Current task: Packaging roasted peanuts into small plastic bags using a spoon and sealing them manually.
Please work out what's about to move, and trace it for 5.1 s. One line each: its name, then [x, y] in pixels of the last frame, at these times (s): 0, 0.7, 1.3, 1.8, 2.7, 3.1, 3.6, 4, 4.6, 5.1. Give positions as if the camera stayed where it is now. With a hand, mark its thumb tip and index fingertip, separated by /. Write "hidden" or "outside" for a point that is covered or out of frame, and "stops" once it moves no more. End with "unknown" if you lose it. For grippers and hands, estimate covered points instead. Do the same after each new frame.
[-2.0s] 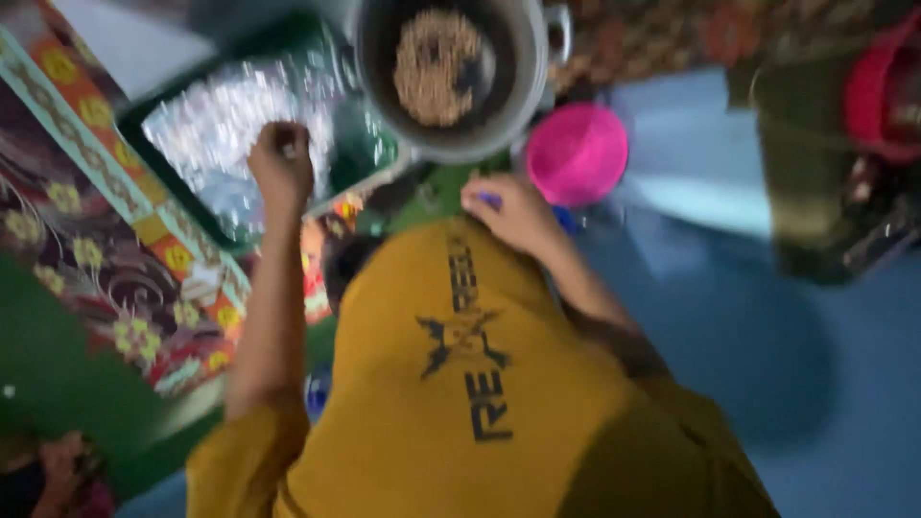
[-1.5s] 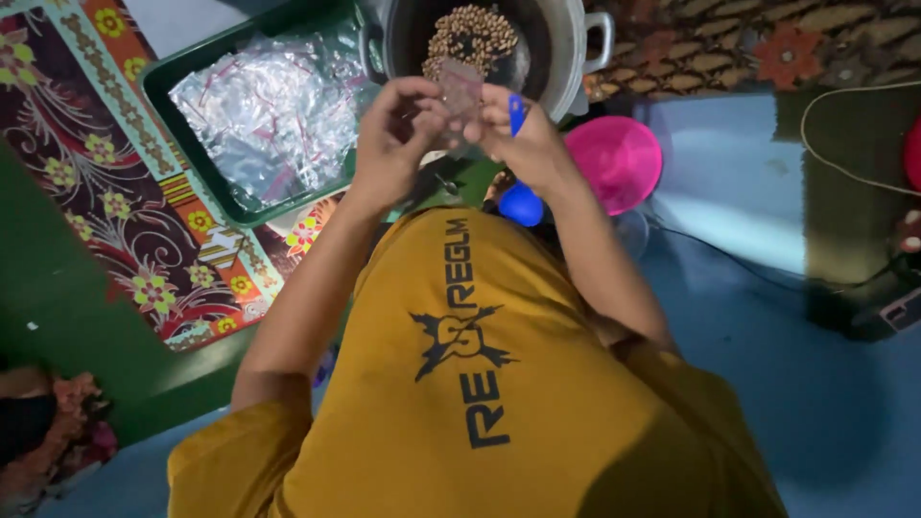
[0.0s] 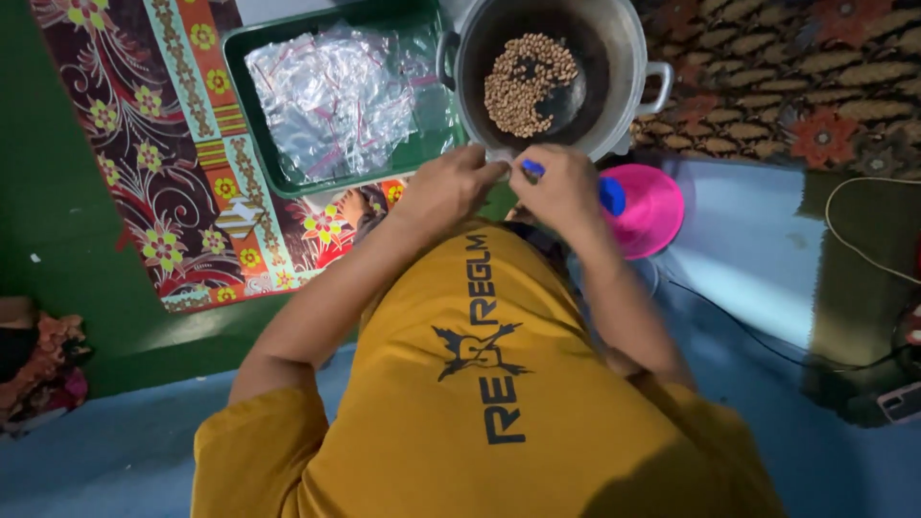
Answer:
blue plastic spoon: [576, 184] [585, 111] [556, 129] [541, 141] [581, 137] [566, 146] [608, 170] [592, 220] [593, 211] [596, 219]
small clear zip bag: [499, 160] [476, 148] [479, 153] [483, 147] [493, 128] [510, 118] [513, 131] [534, 180] [529, 190] [533, 190]
left hand: [490, 191]/[500, 170] [473, 152]/[478, 138] [471, 152]/[474, 142] [475, 149]/[478, 141] [485, 137]/[483, 132] [503, 127]/[499, 97] [514, 138]/[514, 127] [527, 187]/[534, 179] [535, 191]/[531, 183] [536, 196]/[532, 188]
right hand: [520, 173]/[523, 173] [608, 124]/[598, 112] [574, 153]/[575, 139] [554, 165]/[554, 150] [607, 178]/[608, 160] [581, 204]/[586, 186] [609, 248]/[612, 208] [532, 194]/[557, 154] [540, 190]/[539, 182] [545, 193]/[546, 191]

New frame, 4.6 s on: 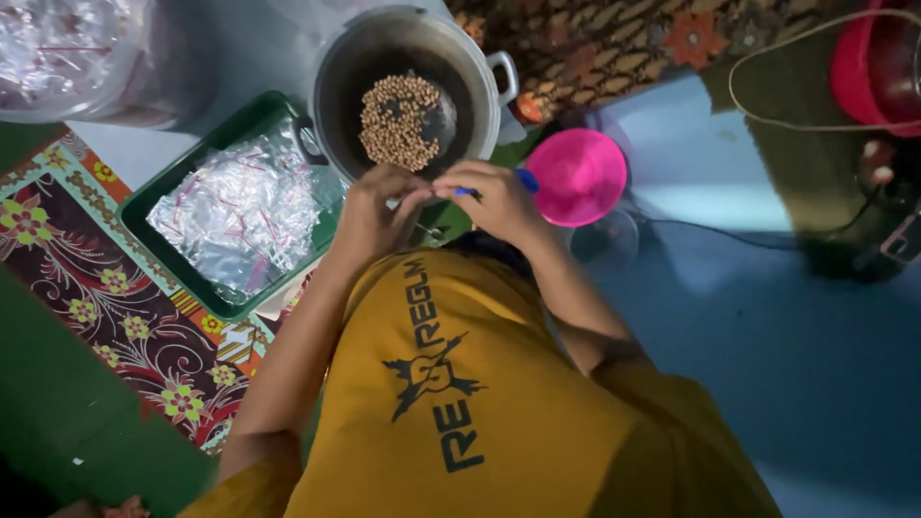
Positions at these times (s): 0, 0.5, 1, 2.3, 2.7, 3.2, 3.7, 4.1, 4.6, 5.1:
blue plastic spoon: [497, 187] [502, 192] [501, 196] [534, 184] [548, 212] [563, 200] [572, 199] [579, 190] [554, 160] [464, 182]
small clear zip bag: [430, 197] [434, 195] [437, 197] [412, 204] [426, 204] [407, 218] [389, 226] [355, 210] [345, 197] [344, 204]
left hand: [433, 196]/[428, 191] [439, 199]/[433, 193] [439, 201]/[432, 204] [418, 217]/[414, 218] [421, 217]/[419, 215] [409, 233]/[408, 228] [392, 241]/[387, 238] [359, 222]/[354, 218] [344, 216]/[340, 210] [344, 223]/[343, 214]
right hand: [442, 192]/[436, 186] [447, 192]/[447, 190] [445, 197]/[446, 199] [479, 195]/[481, 184] [499, 224]/[503, 216] [513, 208]/[516, 198] [520, 205]/[529, 200] [531, 202]/[537, 193] [515, 165]/[519, 161] [440, 198]/[438, 190]

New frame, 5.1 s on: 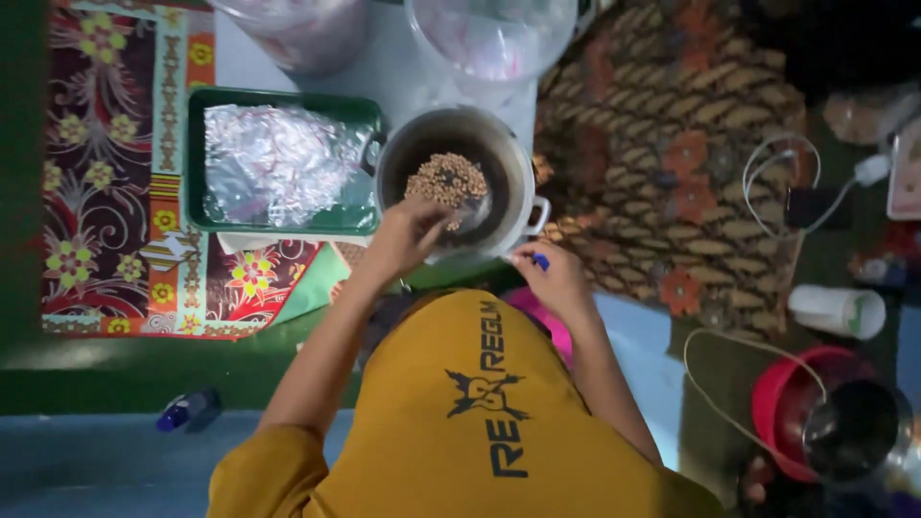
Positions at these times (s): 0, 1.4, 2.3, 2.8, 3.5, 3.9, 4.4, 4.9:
blue plastic spoon: [543, 263] [529, 256] [526, 249] [545, 263] [585, 270] [566, 260] [570, 262] [529, 172]
small clear zip bag: hidden hidden [345, 159] [509, 216] [531, 241] [527, 251] [507, 253] [452, 231]
left hand: [448, 227]/[453, 220] [327, 189]/[324, 187] [349, 158]/[350, 156] [491, 212]/[483, 208] [522, 240]/[523, 237] [529, 261]/[525, 258] [493, 267]/[498, 257] [451, 245]/[451, 238]
right hand: [517, 262]/[518, 255] [507, 256]/[502, 247] [499, 247]/[500, 234] [525, 235]/[528, 233] [538, 238]/[554, 239] [529, 253]/[532, 251] [524, 249]/[525, 249] [547, 184]/[536, 175]

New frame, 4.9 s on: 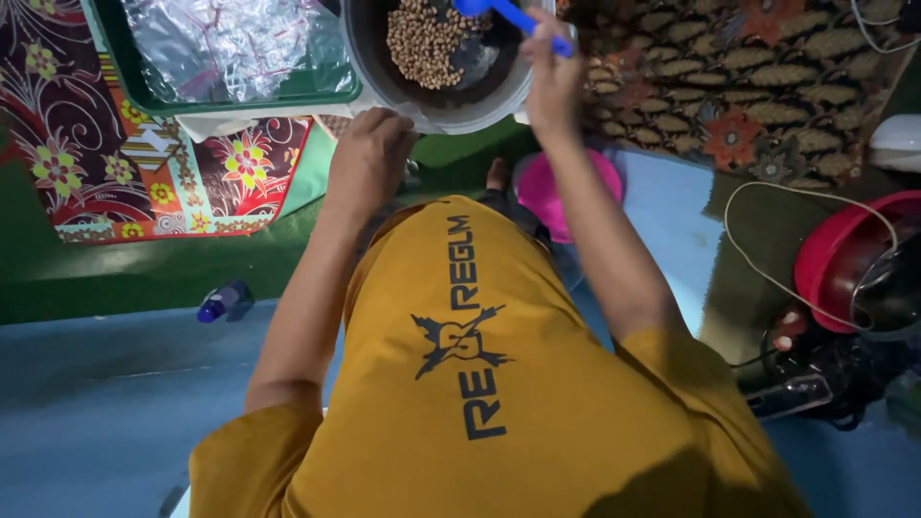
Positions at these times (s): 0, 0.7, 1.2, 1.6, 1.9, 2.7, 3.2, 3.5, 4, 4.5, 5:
blue plastic spoon: [515, 17] [460, 68] [455, 80] [461, 80] [467, 84] [488, 81] [458, 89] [480, 88] [516, 94] [548, 133] [519, 180]
small clear zip bag: [410, 118] [416, 118] [423, 116] [418, 117] [418, 116] [412, 99] [413, 71] [415, 67] [415, 79] [442, 105] [488, 163]
left hand: [411, 138]/[410, 129] [414, 134]/[416, 121] [419, 129]/[421, 116] [415, 129]/[416, 118] [412, 124]/[413, 112] [398, 108]/[404, 103] [405, 80]/[382, 58] [411, 84]/[404, 51] [418, 89]/[415, 88] [444, 117]/[443, 108] [477, 172]/[481, 169]
right hand: [541, 35]/[526, 21] [479, 98]/[474, 77] [476, 117]/[468, 91] [480, 106]/[477, 86] [487, 110]/[482, 88] [529, 111]/[518, 88] [499, 157]/[492, 129] [517, 166]/[511, 135] [561, 167]/[546, 124] [593, 205]/[570, 150] [498, 174]/[495, 158]

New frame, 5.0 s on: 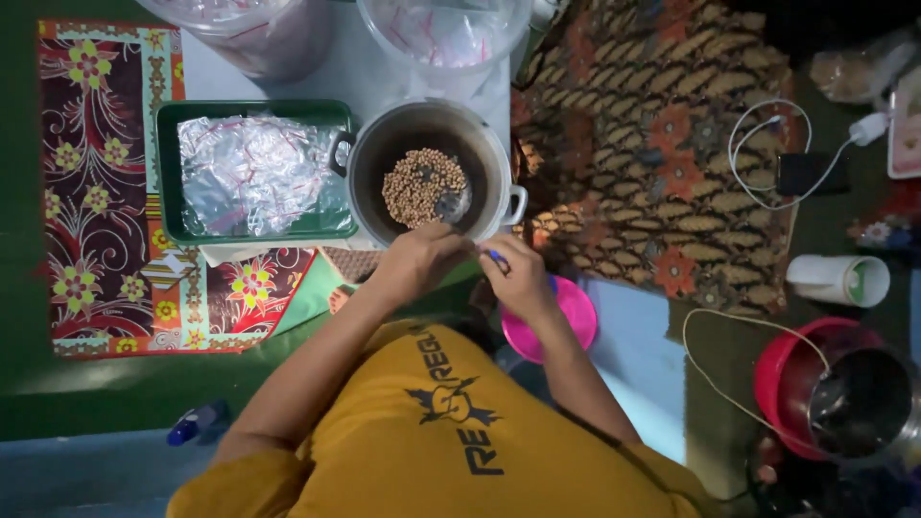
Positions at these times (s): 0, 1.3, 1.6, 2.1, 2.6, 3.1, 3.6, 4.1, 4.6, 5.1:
blue plastic spoon: [499, 262] [535, 276] [564, 306] [557, 310] [560, 299] [556, 251] [436, 219] [489, 263] [493, 278] [522, 279]
small clear zip bag: hidden hidden hidden hidden hidden [254, 125] [374, 179] [417, 247] [451, 265] [454, 268]
left hand: [465, 252]/[468, 250] [266, 89]/[258, 79] [299, 159]/[271, 144] [304, 205]/[291, 200] [294, 197]/[290, 196] [270, 146]/[257, 146] [373, 219]/[348, 161] [410, 249]/[407, 248] [449, 276]/[451, 270] [442, 274]/[449, 270]
right hand: [482, 258]/[479, 245] [490, 255]/[496, 249] [521, 284]/[526, 281] [510, 287]/[515, 289] [511, 282]/[512, 280] [495, 234]/[496, 226] [388, 188]/[395, 164] [420, 250]/[436, 240] [451, 267]/[456, 263] [465, 267]/[467, 268]

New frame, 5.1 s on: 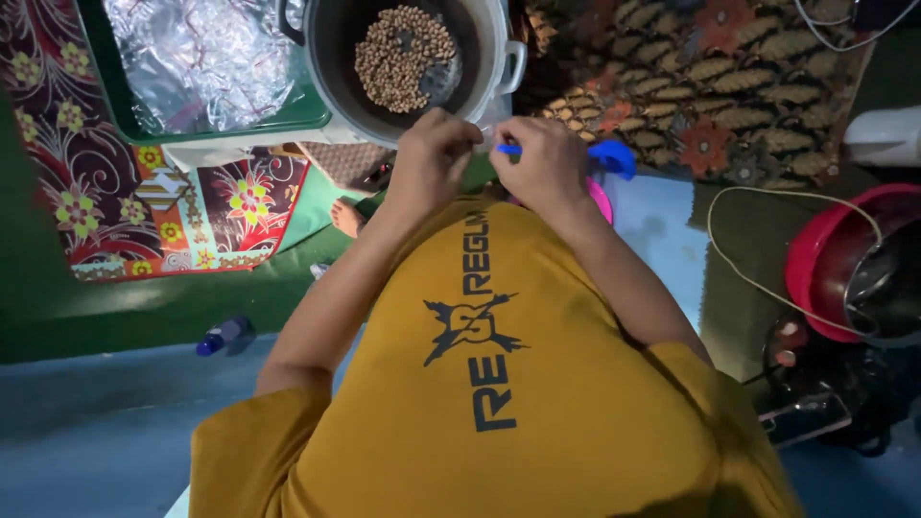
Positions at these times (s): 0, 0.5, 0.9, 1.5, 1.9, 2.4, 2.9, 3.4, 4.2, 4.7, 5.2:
blue plastic spoon: [567, 154] [528, 109] [416, 41] [412, 69] [407, 73] [414, 78] [410, 80] [449, 63] [481, 73] [532, 116] [537, 146]
small clear zip bag: [485, 140] [407, 108] [348, 118] [354, 117] [356, 119] [356, 117] [355, 124] [352, 111] [414, 57] [433, 89] [459, 132]
left hand: [470, 147]/[479, 141] [398, 134]/[402, 123] [344, 133]/[346, 123] [349, 127]/[350, 119] [352, 128]/[351, 121] [351, 127]/[352, 119] [352, 134]/[352, 128] [349, 118]/[353, 114] [412, 69]/[397, 41] [442, 110]/[438, 97] [461, 137]/[467, 122]
right hand: [498, 138]/[501, 140] [523, 77]/[500, 66] [437, 65]/[431, 42] [445, 87]/[436, 70] [438, 97]/[430, 78] [444, 104]/[436, 85] [440, 105]/[431, 88] [495, 87]/[483, 69] [518, 146]/[515, 116] [507, 126]/[507, 104] [470, 138]/[472, 132]

